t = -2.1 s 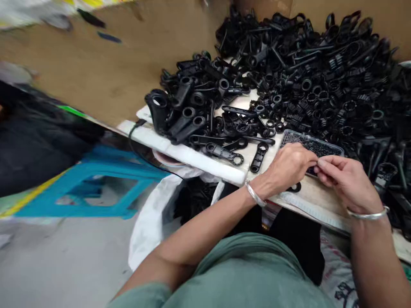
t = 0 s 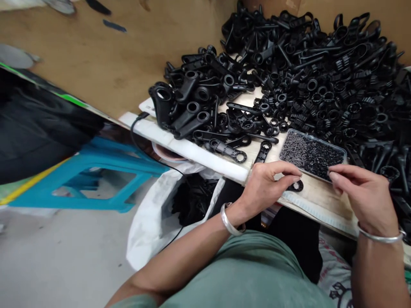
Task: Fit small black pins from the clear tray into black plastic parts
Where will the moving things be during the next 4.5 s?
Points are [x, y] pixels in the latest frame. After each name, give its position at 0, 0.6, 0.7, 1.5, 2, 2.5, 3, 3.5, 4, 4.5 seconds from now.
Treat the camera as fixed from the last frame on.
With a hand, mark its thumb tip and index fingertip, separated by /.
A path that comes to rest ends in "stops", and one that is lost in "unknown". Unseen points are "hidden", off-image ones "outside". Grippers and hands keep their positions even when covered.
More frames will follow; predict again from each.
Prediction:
small black pin: [328, 172] [311, 184] [311, 184] [308, 185] [308, 186] [306, 187] [307, 184] [304, 193] [295, 192] [297, 190]
left hand: [298, 178]/[302, 178] [302, 186]/[308, 186] [303, 186]/[308, 187] [303, 187]/[309, 188] [304, 188]/[308, 187] [300, 187]/[305, 188] [299, 185]/[305, 182] [278, 191]/[286, 193] [279, 192]/[286, 195] [280, 197]/[292, 198]
right hand: [328, 175]/[328, 170] [311, 188]/[312, 184] [311, 188]/[312, 185] [312, 191]/[314, 186] [308, 190]/[312, 185] [306, 189]/[307, 186] [309, 187]/[307, 186] [305, 196]/[304, 197] [295, 197]/[295, 197] [297, 193]/[298, 202]

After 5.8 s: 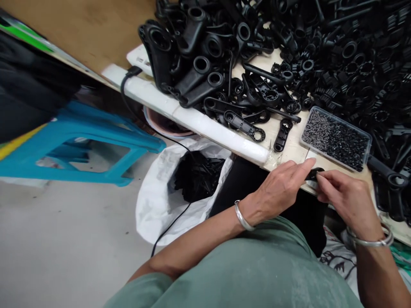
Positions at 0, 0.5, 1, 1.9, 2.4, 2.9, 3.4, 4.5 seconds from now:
black plastic ring-ended lever: [312, 175] [327, 178] [333, 179] [340, 184] outside hidden hidden hidden
black plastic ring-ended lever: [283, 135] [283, 135] [283, 135] [283, 135] [283, 132] [293, 139] [317, 165] [328, 168]
left hand: [300, 176]/[316, 160] [315, 183]/[332, 170] [323, 189]/[340, 177] [338, 200]/[353, 182] [289, 151]/[287, 146] [279, 157]/[290, 151] [296, 168]/[307, 170] [314, 146]/[310, 156]
right hand: [315, 178]/[315, 183] [325, 181]/[330, 167] [328, 180]/[333, 170] [338, 180]/[336, 163] outside unknown

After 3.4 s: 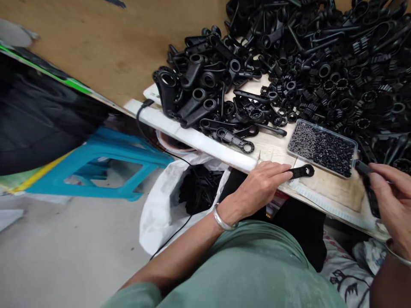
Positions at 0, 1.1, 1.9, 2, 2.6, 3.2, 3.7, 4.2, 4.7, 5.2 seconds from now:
black plastic ring-ended lever: [299, 172] [309, 178] stops
small black pin: hidden hidden hidden hidden [328, 150] [337, 148] [330, 155] [331, 165] [327, 167] [326, 167]
left hand: [280, 176]/[292, 177] [297, 154]/[295, 164] [310, 139]/[309, 149] [310, 138]/[310, 147] [325, 152]/[321, 154] [331, 152]/[333, 152] [335, 159]/[333, 164] [334, 167]/[325, 169] [335, 173]/[327, 170] [320, 168]/[318, 174]
right hand: [370, 177]/[369, 165] [325, 157]/[323, 157] [324, 156]/[318, 155] [321, 156]/[316, 154] [326, 150]/[325, 156] [339, 148]/[335, 150] [330, 156]/[331, 155] [332, 167]/[333, 167] [327, 170]/[328, 169] [325, 168]/[326, 165]

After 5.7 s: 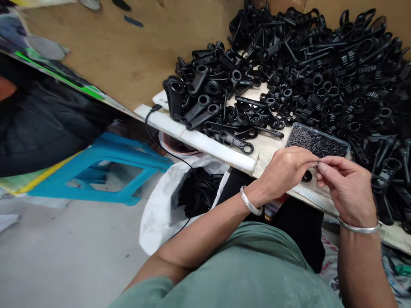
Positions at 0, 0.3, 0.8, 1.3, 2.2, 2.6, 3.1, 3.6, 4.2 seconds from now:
small black pin: [319, 162] [319, 167] [322, 179] [323, 179] [324, 183] [322, 183] [318, 181] [318, 182] [316, 183]
left hand: [315, 160]/[319, 164] [308, 164]/[313, 167] [312, 180]/[318, 184] [314, 182]/[322, 183] [316, 184]/[323, 185] [314, 182]/[322, 183] [313, 182]/[317, 187] [313, 182]/[314, 192] [312, 182]/[312, 189]
right hand: [317, 166]/[319, 162] [321, 170]/[324, 165] [323, 181]/[326, 175] [326, 180]/[323, 175] [327, 181]/[328, 175] [323, 181]/[329, 171] [321, 181]/[318, 181] [319, 184]/[315, 184] [315, 185]/[314, 185]

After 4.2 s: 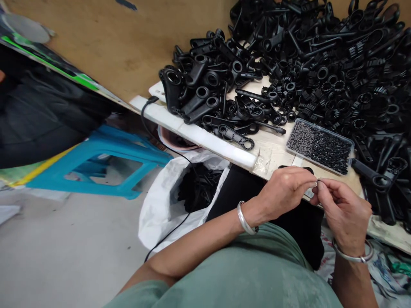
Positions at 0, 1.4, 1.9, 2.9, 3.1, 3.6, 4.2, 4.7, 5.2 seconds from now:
black plastic ring-ended lever: [296, 169] [307, 178] [309, 179] [302, 180] [301, 179] [299, 178] [299, 177] [300, 178] [307, 179]
small black pin: [318, 181] [318, 185] [319, 185] [313, 182] [309, 182] hidden hidden hidden hidden
left hand: [314, 181]/[314, 188] [300, 175]/[309, 171] [300, 173]/[304, 181] [299, 183]/[301, 178] [298, 183]/[302, 177] [296, 181]/[302, 177] [293, 180]/[302, 178] [297, 181]/[301, 178] [300, 187]/[305, 183]
right hand: [318, 184]/[316, 183] [320, 188]/[317, 191] [319, 188]/[318, 190] [315, 185]/[313, 186] [311, 185]/[309, 186] [306, 183]/[306, 190] [309, 183]/[310, 194] [305, 184]/[305, 193] [312, 185]/[322, 177]

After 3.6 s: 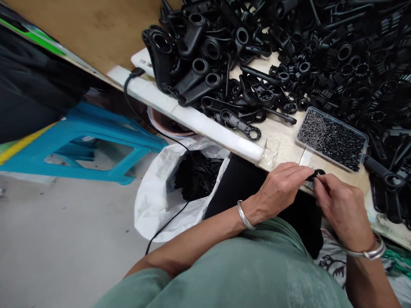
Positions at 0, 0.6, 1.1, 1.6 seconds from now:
black plastic ring-ended lever: [315, 175] [314, 175] [313, 175] [323, 177]
left hand: [308, 177]/[315, 174] [304, 176]/[314, 175] [310, 178]/[314, 175] [315, 186]/[322, 182]
right hand: [317, 180]/[315, 186] [320, 179]/[319, 191] [314, 180]/[313, 189] [326, 183]/[335, 174]

